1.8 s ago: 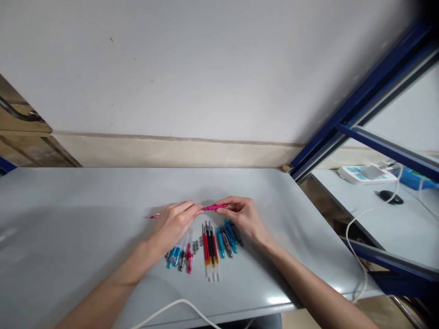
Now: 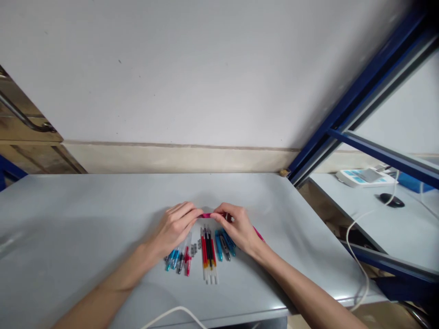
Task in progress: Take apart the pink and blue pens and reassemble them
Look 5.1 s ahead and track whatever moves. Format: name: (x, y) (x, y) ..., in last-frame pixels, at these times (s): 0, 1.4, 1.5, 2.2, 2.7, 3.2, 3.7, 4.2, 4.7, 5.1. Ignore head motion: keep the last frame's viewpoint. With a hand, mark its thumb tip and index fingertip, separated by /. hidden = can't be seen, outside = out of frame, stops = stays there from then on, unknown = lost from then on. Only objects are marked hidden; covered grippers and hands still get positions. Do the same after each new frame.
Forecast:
pink pen grip section: (207, 215) (215, 206) (216, 208) (216, 202) stops
second clear pen barrel with pink clicker: hidden hidden hidden (157, 250) (157, 250) (157, 250) (175, 210) (178, 217) (181, 224) (184, 230)
red ink refill: (209, 251) (209, 251) (209, 251) (209, 251) (209, 251) (209, 251) (209, 251) (216, 221) (219, 214) (212, 205)
left hand: (196, 216)/(205, 214) (198, 209)/(199, 211) (198, 209)/(199, 211) (192, 206)/(198, 201) (168, 205)/(166, 208) (164, 218)/(168, 214) (178, 196)/(181, 197) (191, 213)/(195, 207) (195, 216)/(199, 212) (197, 216)/(200, 213)
right hand: (212, 212)/(215, 221) (221, 202)/(222, 211) (220, 202)/(226, 219) (223, 199)/(223, 208) (220, 206)/(218, 208) (215, 230)/(216, 233) (209, 222)/(216, 229) (218, 203)/(221, 212) (222, 195)/(220, 200) (224, 191)/(222, 194)

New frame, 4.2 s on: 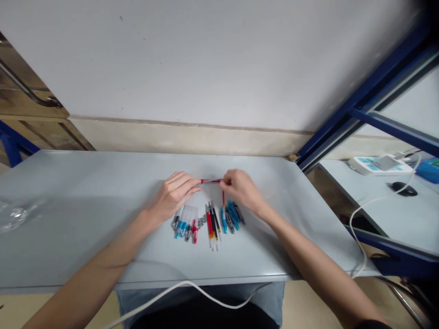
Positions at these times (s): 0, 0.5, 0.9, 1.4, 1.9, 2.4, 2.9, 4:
second clear pen barrel with pink clicker: (191, 186) (194, 192) (197, 198) (195, 193) (192, 189) (202, 190) hidden hidden
red ink refill: (224, 197) (227, 191) (221, 182) (221, 180) (220, 178) (210, 190) (209, 193) (204, 188)
left hand: (200, 189)/(203, 184) (203, 192)/(207, 189) (205, 193)/(207, 191) (204, 192)/(206, 190) (202, 189)/(203, 189) (204, 193)/(206, 194) (205, 194)/(210, 193) (199, 188)/(200, 193)
right hand: (225, 182)/(228, 191) (230, 174)/(228, 179) (233, 170)/(230, 173) (232, 171)/(229, 175) (233, 170)/(231, 174) (216, 187)/(218, 196) (215, 191)/(216, 199) (204, 224)/(204, 214)

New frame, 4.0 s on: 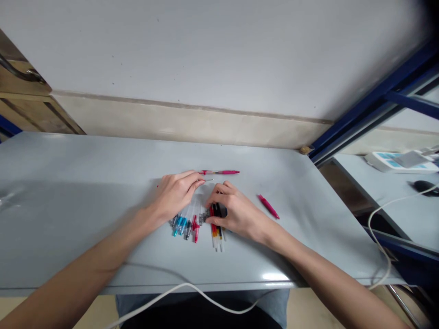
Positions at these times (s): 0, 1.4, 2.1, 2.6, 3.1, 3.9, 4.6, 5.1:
second clear pen barrel with pink clicker: hidden hidden hidden (199, 194) (166, 190) (162, 193) (192, 192) (193, 194)
red ink refill: (208, 180) (213, 185) (212, 185) (213, 187) (213, 188) (213, 189) (209, 185) hidden
gray pen grip section: (249, 211) (249, 211) (249, 211) (249, 211) (249, 211) (249, 211) (250, 169) (225, 183)
left hand: (201, 180)/(202, 185) (206, 185)/(205, 189) (206, 185)/(207, 188) (211, 191)/(214, 189) (212, 192)/(211, 196) (209, 190)/(212, 192) (207, 186)/(211, 185) (208, 187)/(211, 188)
right hand: (207, 221)/(206, 210) (224, 179)/(223, 172) (221, 184)/(223, 181) (215, 188)/(216, 189) (216, 188)/(215, 199) (255, 224)/(240, 189) (269, 151)/(241, 173) (233, 173)/(227, 179)

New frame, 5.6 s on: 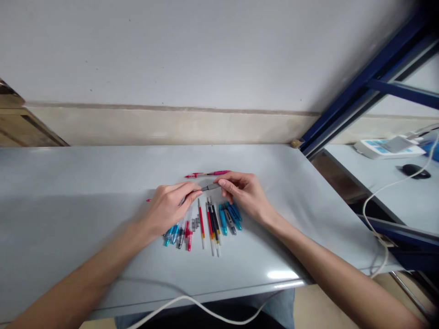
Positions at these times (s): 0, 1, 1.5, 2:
second clear pen barrel with pink clicker: (183, 200) (199, 184) (204, 191) (201, 193)
left hand: (200, 192)/(201, 195) (197, 186)/(200, 183) (203, 192)/(208, 190) (201, 193)/(202, 194)
right hand: (218, 180)/(214, 185) (217, 186)/(212, 183) (219, 182)/(219, 198) (215, 186)/(218, 199)

